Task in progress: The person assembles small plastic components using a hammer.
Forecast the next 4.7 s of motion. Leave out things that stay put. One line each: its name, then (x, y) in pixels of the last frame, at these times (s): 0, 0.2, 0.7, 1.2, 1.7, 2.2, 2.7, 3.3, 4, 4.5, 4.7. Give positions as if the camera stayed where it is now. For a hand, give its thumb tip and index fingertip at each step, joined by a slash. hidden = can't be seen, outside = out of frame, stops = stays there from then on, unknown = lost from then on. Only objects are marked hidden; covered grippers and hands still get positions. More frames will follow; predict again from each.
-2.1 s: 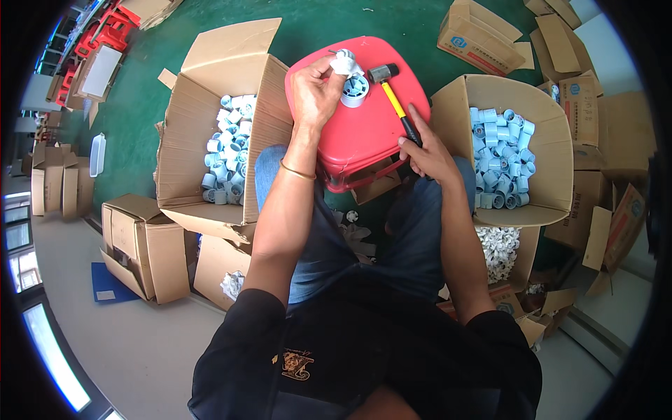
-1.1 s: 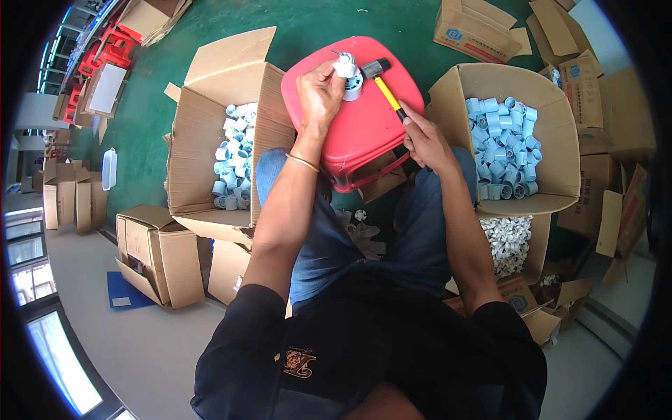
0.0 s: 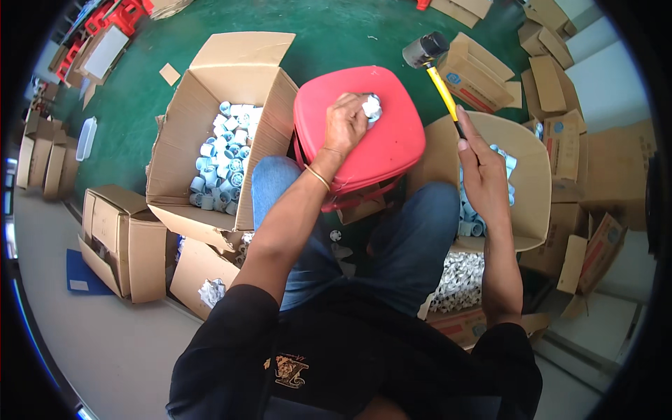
yellow and black handled mallet: (447, 99) (421, 126) (398, 135) (398, 135) (398, 135) (398, 135) (398, 135) (398, 135) (400, 132) (405, 135) (435, 121)
hex key wrapped in white cloth: (371, 106) (282, 77) (173, 146) (124, 151) (222, 94) (246, 101) (270, 103) (274, 96) (358, 82) (375, 95) (377, 97)
light blue plastic housing: (374, 115) (317, 86) (193, 137) (182, 145) hidden hidden hidden hidden hidden hidden hidden
light blue plastic housing: hidden hidden hidden hidden hidden (445, 195) (459, 117) (369, 111) (371, 110) stops
left hand: (362, 108)/(371, 98) (292, 85)/(295, 76) (182, 141)/(184, 132) (144, 146)/(146, 142) (221, 90)/(224, 82) (247, 102)/(250, 99) (266, 105)/(269, 101) (282, 97)/(282, 90) (358, 92)/(360, 86) (367, 99)/(373, 90) (368, 103)/(377, 92)
right hand: (459, 153)/(456, 121) (432, 161)/(432, 132) (447, 172)/(447, 146) (491, 212)/(492, 199) (441, 205)/(440, 198) (450, 186)/(444, 189) (469, 115)/(458, 97) (372, 122)/(372, 81) (397, 144)/(414, 109) (414, 167)/(410, 152) (432, 159)/(430, 135)

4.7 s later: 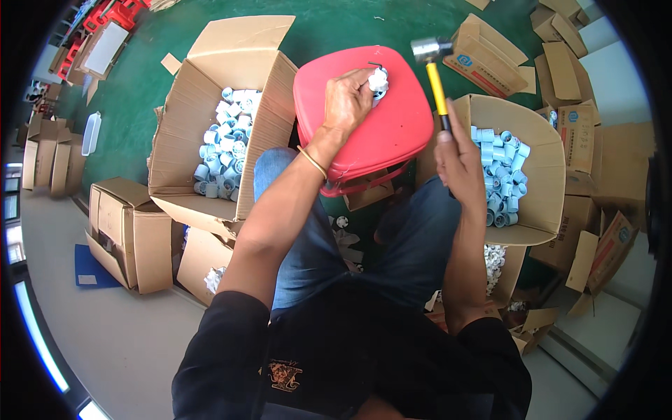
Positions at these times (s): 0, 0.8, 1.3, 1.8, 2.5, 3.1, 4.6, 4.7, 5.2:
yellow and black handled mallet: (441, 105) (435, 91) (416, 116) (414, 119) (414, 119) (414, 119) (421, 109) (439, 111) (436, 110)
hex key wrapped in white cloth: (378, 80) (377, 92) (169, 93) (241, 83) (296, 83) (289, 76) (377, 81) stops
light blue plastic housing: (378, 92) (377, 100) (201, 106) hidden hidden hidden hidden hidden hidden
light blue plastic housing: hidden hidden hidden hidden (493, 145) (360, 94) (373, 99) stops
left hand: (368, 86)/(378, 74) (367, 92)/(377, 82) (168, 96)/(165, 91) (246, 83)/(245, 67) (295, 86)/(291, 72) (292, 80)/(289, 70) (365, 76)/(374, 65) (368, 79)/(377, 69) (371, 79)/(379, 70)
right hand: (438, 145)/(437, 120) (454, 139)/(446, 105) (417, 137)/(419, 111) (465, 191)/(466, 183) (475, 161)/(484, 134) (395, 102)/(384, 65) (436, 147)/(433, 121) (445, 154)/(443, 124) (461, 154)/(454, 119)

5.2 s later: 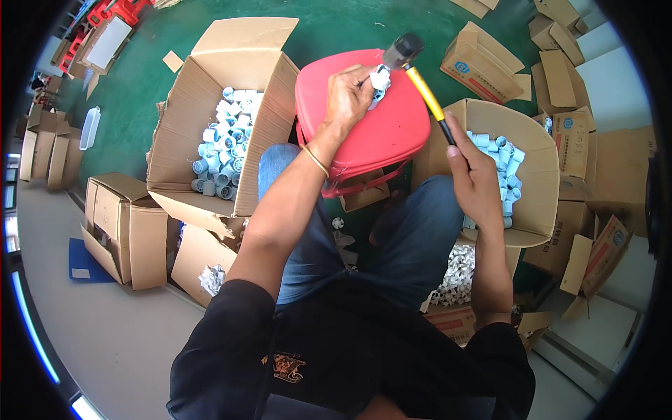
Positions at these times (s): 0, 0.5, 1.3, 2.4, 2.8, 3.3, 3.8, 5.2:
yellow and black handled mallet: (435, 108) (462, 74) (429, 110) (452, 97) (424, 120) (409, 114) stops
hex key wrapped in white cloth: (380, 78) (380, 80) (385, 84) (386, 92) (271, 54) (183, 106) (131, 117) (70, 259)
light blue plastic housing: (376, 97) (376, 97) (376, 97) (384, 101) (307, 61) (207, 104) (155, 121) hidden
left hand: (372, 79)/(380, 70) (373, 84)/(383, 76) (375, 85)/(378, 78) (378, 99)/(378, 95) (282, 56)/(281, 49) (189, 106)/(191, 99) (135, 113)/(133, 123) (70, 284)/(69, 272)
right hand: (457, 151)/(451, 118) (475, 134)/(470, 94) (450, 151)/(444, 119) (466, 154)/(464, 120) (434, 151)/(436, 123) (449, 155)/(445, 130) (496, 189)/(500, 172) (194, 228)/(181, 200)

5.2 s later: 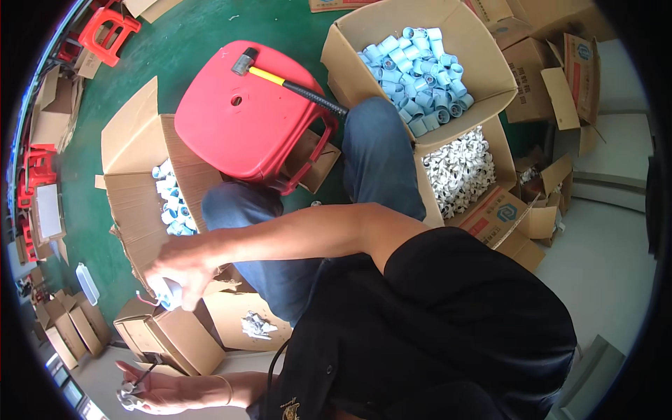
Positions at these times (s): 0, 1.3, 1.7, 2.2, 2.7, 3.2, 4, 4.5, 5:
hex key wrapped in white cloth: (131, 394) (163, 179) (174, 161) (171, 160) (182, 149) (191, 151) (167, 178) (178, 166) (177, 160)
light blue plastic housing: hidden (379, 45) (336, 42) (240, 86) (171, 89) (117, 228) hidden hidden hidden
light blue plastic housing: hidden hidden hidden hidden hidden hidden (366, 75) (387, 48) (319, 39)
left hand: (144, 410)/(137, 403) (162, 180)/(152, 171) (175, 165)/(166, 157) (172, 164)/(162, 157) (181, 157)/(172, 146) (189, 161)/(184, 149) (162, 177)/(160, 168) (174, 167)/(171, 159) (172, 165)/(168, 157)
right hand: (190, 308)/(168, 294) (379, 56)/(380, 37) (344, 60)/(329, 22) (260, 96)/(230, 70) (188, 57)/(179, 69) (116, 184)/(103, 145) (361, 84)/(370, 76) (382, 62)/(380, 42) (330, 56)/(316, 22)

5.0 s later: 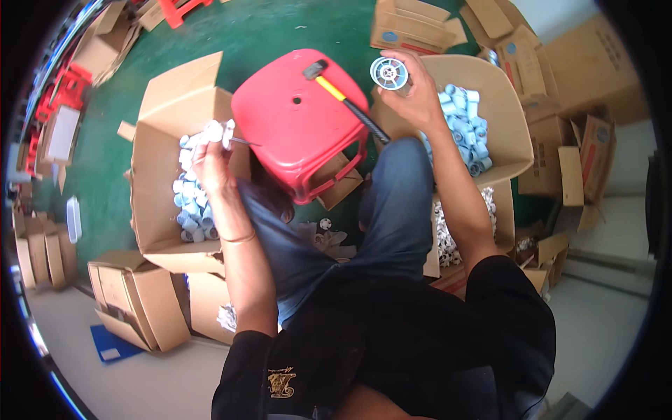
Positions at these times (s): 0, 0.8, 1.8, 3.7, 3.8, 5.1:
yellow and black handled mallet: (341, 98) (341, 98) (340, 99) (344, 40) (341, 51) (327, 71)
hex key wrapped in white cloth: (219, 133) (232, 127) (274, 73) (291, 82) stops
light blue plastic housing: (390, 73) (292, 99) (294, 94) stops
left hand: (213, 136)/(211, 128) (229, 128)/(224, 119) (269, 76)/(267, 66) (289, 88)/(293, 78) (287, 88)/(291, 77) (283, 90)/(281, 85)
right hand: (386, 90)/(384, 58) (314, 100)/(281, 74) (364, 123)/(361, 98) (391, 82)/(368, 49) (388, 84)/(364, 50) (365, 98)/(345, 74)

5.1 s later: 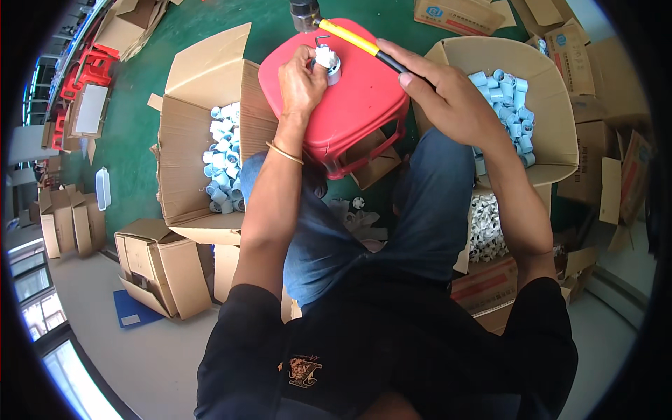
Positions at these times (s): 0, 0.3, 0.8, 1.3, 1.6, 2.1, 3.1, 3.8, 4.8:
yellow and black handled mallet: (368, 47) (378, 49) (379, 47) (374, 46) (393, 23) (398, 70) (396, 72) (375, 48) (392, 31)
left hand: (319, 64)/(318, 58) (322, 63)/(318, 57) (322, 63)/(320, 57) (326, 70)/(325, 64) (324, 64)/(321, 53) (326, 57)/(324, 51) (320, 58)/(325, 48) (332, 56)/(335, 47) (323, 51)/(329, 47)
right hand: (411, 81)/(388, 51) (416, 85)/(394, 54) (417, 86)/(396, 56) (420, 87)/(396, 55) (429, 72)/(406, 33) (429, 116)/(415, 80) (424, 116)/(412, 79) (415, 92)/(395, 56) (427, 83)/(412, 45)

